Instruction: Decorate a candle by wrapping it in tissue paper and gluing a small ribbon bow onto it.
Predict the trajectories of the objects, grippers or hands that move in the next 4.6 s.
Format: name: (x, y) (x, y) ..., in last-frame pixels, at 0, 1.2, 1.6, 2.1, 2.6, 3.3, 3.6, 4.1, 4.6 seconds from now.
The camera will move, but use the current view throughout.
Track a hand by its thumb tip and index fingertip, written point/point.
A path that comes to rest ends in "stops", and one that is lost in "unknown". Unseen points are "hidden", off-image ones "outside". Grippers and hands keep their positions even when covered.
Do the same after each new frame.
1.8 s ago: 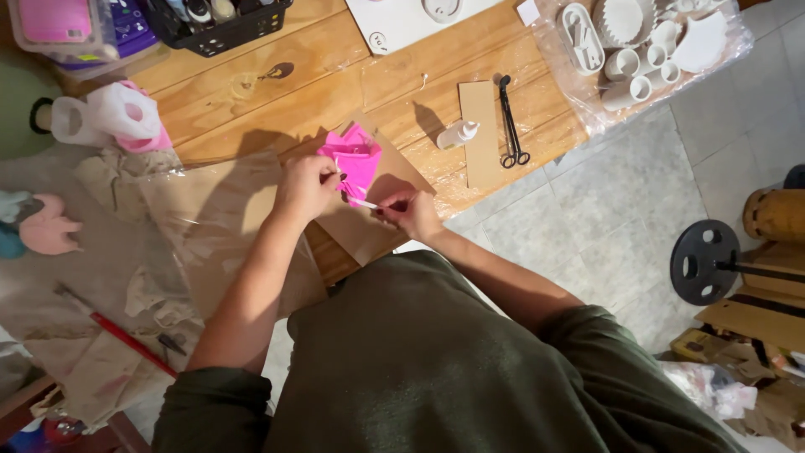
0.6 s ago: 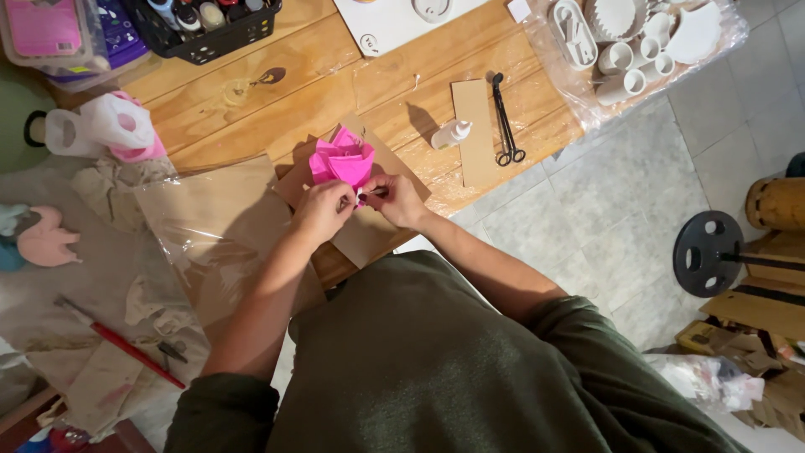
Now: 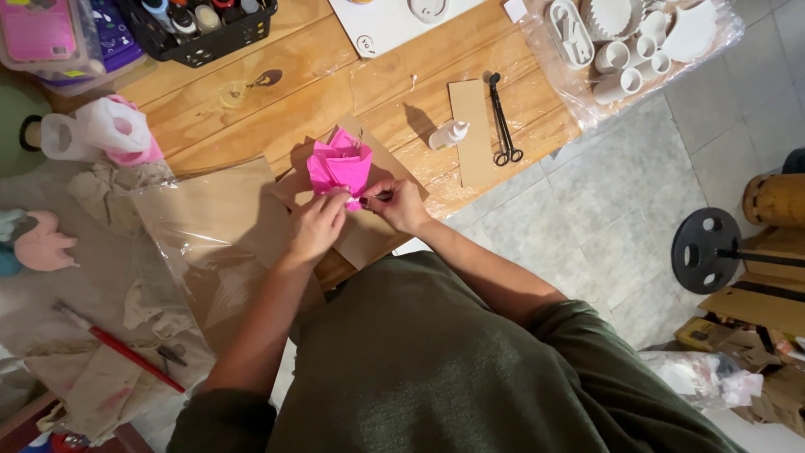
thin white ribbon: (352, 200) (346, 205) (350, 203) (347, 207) (337, 208) (332, 211) (338, 212) (337, 204) (342, 209)
left hand: (343, 206)/(345, 194) (344, 211)/(341, 199) (348, 206)/(345, 204) (344, 213)/(344, 208) (330, 209)/(331, 206) (326, 215)/(325, 205) (331, 206)/(328, 204) (332, 215)/(337, 212) (340, 212)/(342, 209)
right hand: (365, 200)/(364, 198) (370, 203)/(368, 202) (362, 204)/(354, 197) (357, 209)/(349, 203) (346, 212)/(341, 202) stops

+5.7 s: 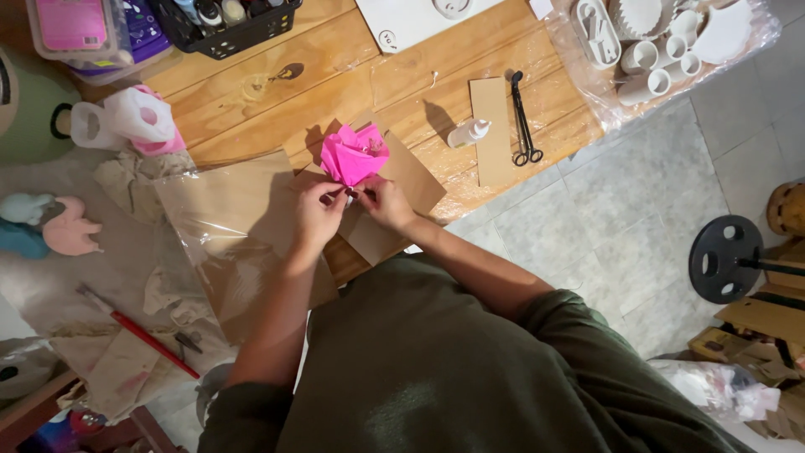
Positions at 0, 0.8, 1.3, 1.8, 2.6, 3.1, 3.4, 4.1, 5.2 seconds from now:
left hand: (344, 194)/(341, 189) (343, 191)/(341, 188) (344, 194)/(333, 183) (347, 195)/(340, 184) (350, 195)/(342, 181) (342, 190)/(330, 183) (332, 190)/(321, 182) stops
right hand: (357, 193)/(354, 190) (354, 196)/(351, 190) (355, 197)/(356, 193) (365, 196)/(363, 194) (360, 196)/(364, 193) (365, 195)/(368, 193) (368, 193)/(371, 192) (347, 196)/(350, 192) (363, 191)/(366, 185)

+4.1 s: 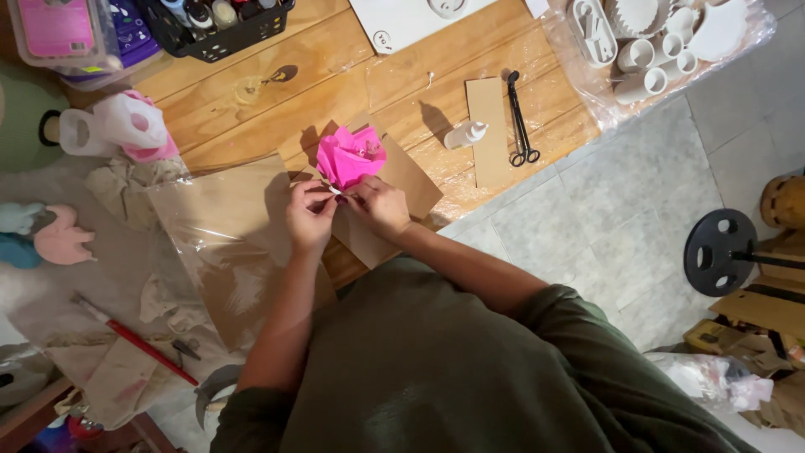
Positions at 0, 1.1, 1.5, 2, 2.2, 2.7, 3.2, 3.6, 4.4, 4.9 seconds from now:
candle wrapped in pink tissue paper: (350, 157) (347, 154) (348, 155) (349, 154) (347, 154) (345, 155) (345, 154) (344, 157) (284, 185) (223, 202)
thin white ribbon: (336, 191) (344, 191) (348, 190) (352, 192) (351, 192) (350, 191) (352, 192) (353, 194) (321, 217) (271, 231)
clear glue bottle with white nozzle: (464, 135) (464, 135) (464, 135) (464, 135) (464, 135) (464, 135) (464, 135) (464, 135) (464, 135) (441, 135)
left hand: (336, 195)/(321, 182) (335, 202)/(319, 187) (347, 191)/(338, 191) (348, 193)/(338, 190) (347, 193)/(338, 189) (336, 192)/(333, 188) (343, 189)/(338, 187) (343, 191)/(332, 181) (310, 215)/(290, 187) (258, 229)/(228, 189)
right hand: (348, 196)/(351, 193) (364, 191)/(367, 186) (362, 196)/(366, 190) (364, 200)/(367, 197) (365, 200)/(368, 198) (364, 188)/(366, 190) (365, 189)/(369, 184) (362, 188)/(368, 176) (410, 193)/(406, 186) (433, 147)/(439, 123)

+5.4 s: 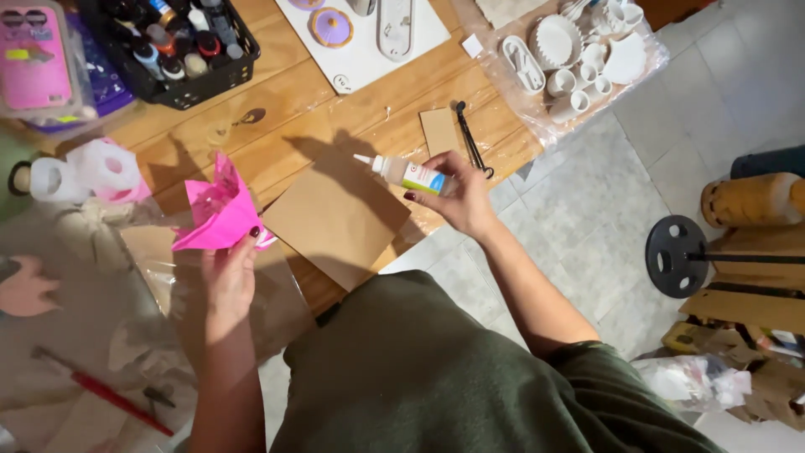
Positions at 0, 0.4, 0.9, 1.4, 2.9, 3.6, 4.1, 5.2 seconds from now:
candle wrapped in pink tissue paper: (223, 213) (236, 221) (242, 222) (215, 243) stops
thin white ribbon: (264, 239) (268, 252) (244, 258) (223, 283) stops
clear glue bottle with white nozzle: (410, 174) (405, 187) (395, 201) (413, 184) (468, 159) (487, 157) (543, 175) (338, 173)
left hand: (249, 237)/(233, 218) (262, 241)/(241, 225) (265, 242)/(235, 240) (346, 234)/(331, 208) (303, 238)/(311, 236) (352, 179)/(355, 177) (430, 131)/(429, 131) (370, 272)/(371, 239)
right hand: (412, 196)/(422, 171) (410, 198)/(419, 166) (401, 205)/(408, 173) (426, 162)/(422, 152) (451, 153)/(462, 129) (465, 153)/(483, 146) (498, 181)/(515, 171) (350, 180)/(348, 160)

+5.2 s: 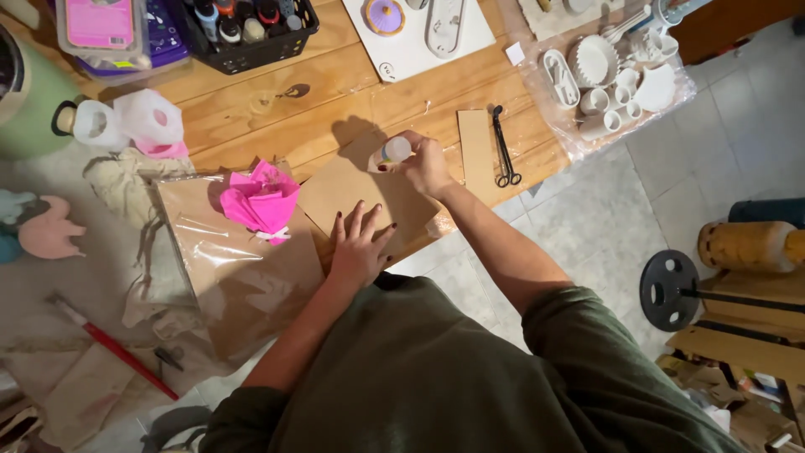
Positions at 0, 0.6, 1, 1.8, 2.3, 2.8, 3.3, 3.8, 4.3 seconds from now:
clear glue bottle with white nozzle: (391, 154) (396, 135) (400, 129) (398, 134) (397, 134) (398, 133) (397, 127) (421, 127) (450, 117)
right hand: (385, 166)/(386, 147) (384, 148)/(393, 131) (388, 139)/(396, 123) (387, 144)/(395, 128) (387, 145)/(393, 123) (385, 141)/(396, 129) (385, 133)/(393, 121) (472, 87)/(432, 104) (498, 82)/(454, 87)

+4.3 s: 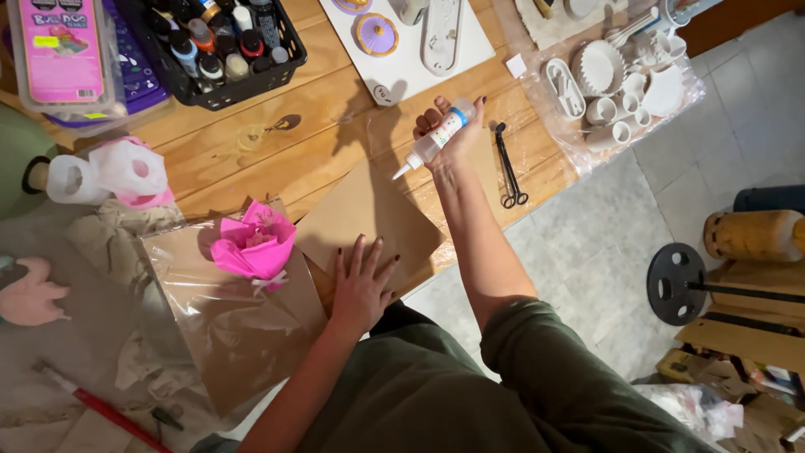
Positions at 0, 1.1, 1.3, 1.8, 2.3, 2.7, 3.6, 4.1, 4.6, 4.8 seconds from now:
clear glue bottle with white nozzle: (438, 135) (391, 148) (389, 149) (387, 153) (385, 159) (372, 144) stops
left hand: (393, 295)/(396, 258) (390, 298)/(392, 261) (389, 299)/(391, 262) (388, 297)/(390, 260) (374, 240)/(361, 211) (371, 167)/(366, 143) (368, 159)/(370, 141) stops
right hand: (483, 97)/(439, 106) (432, 109)/(400, 132) (428, 109)/(396, 134) (389, 147)/(383, 129) (377, 179)/(373, 148) (371, 165)/(370, 137) (368, 156)/(381, 144) (366, 155)/(380, 142) stops

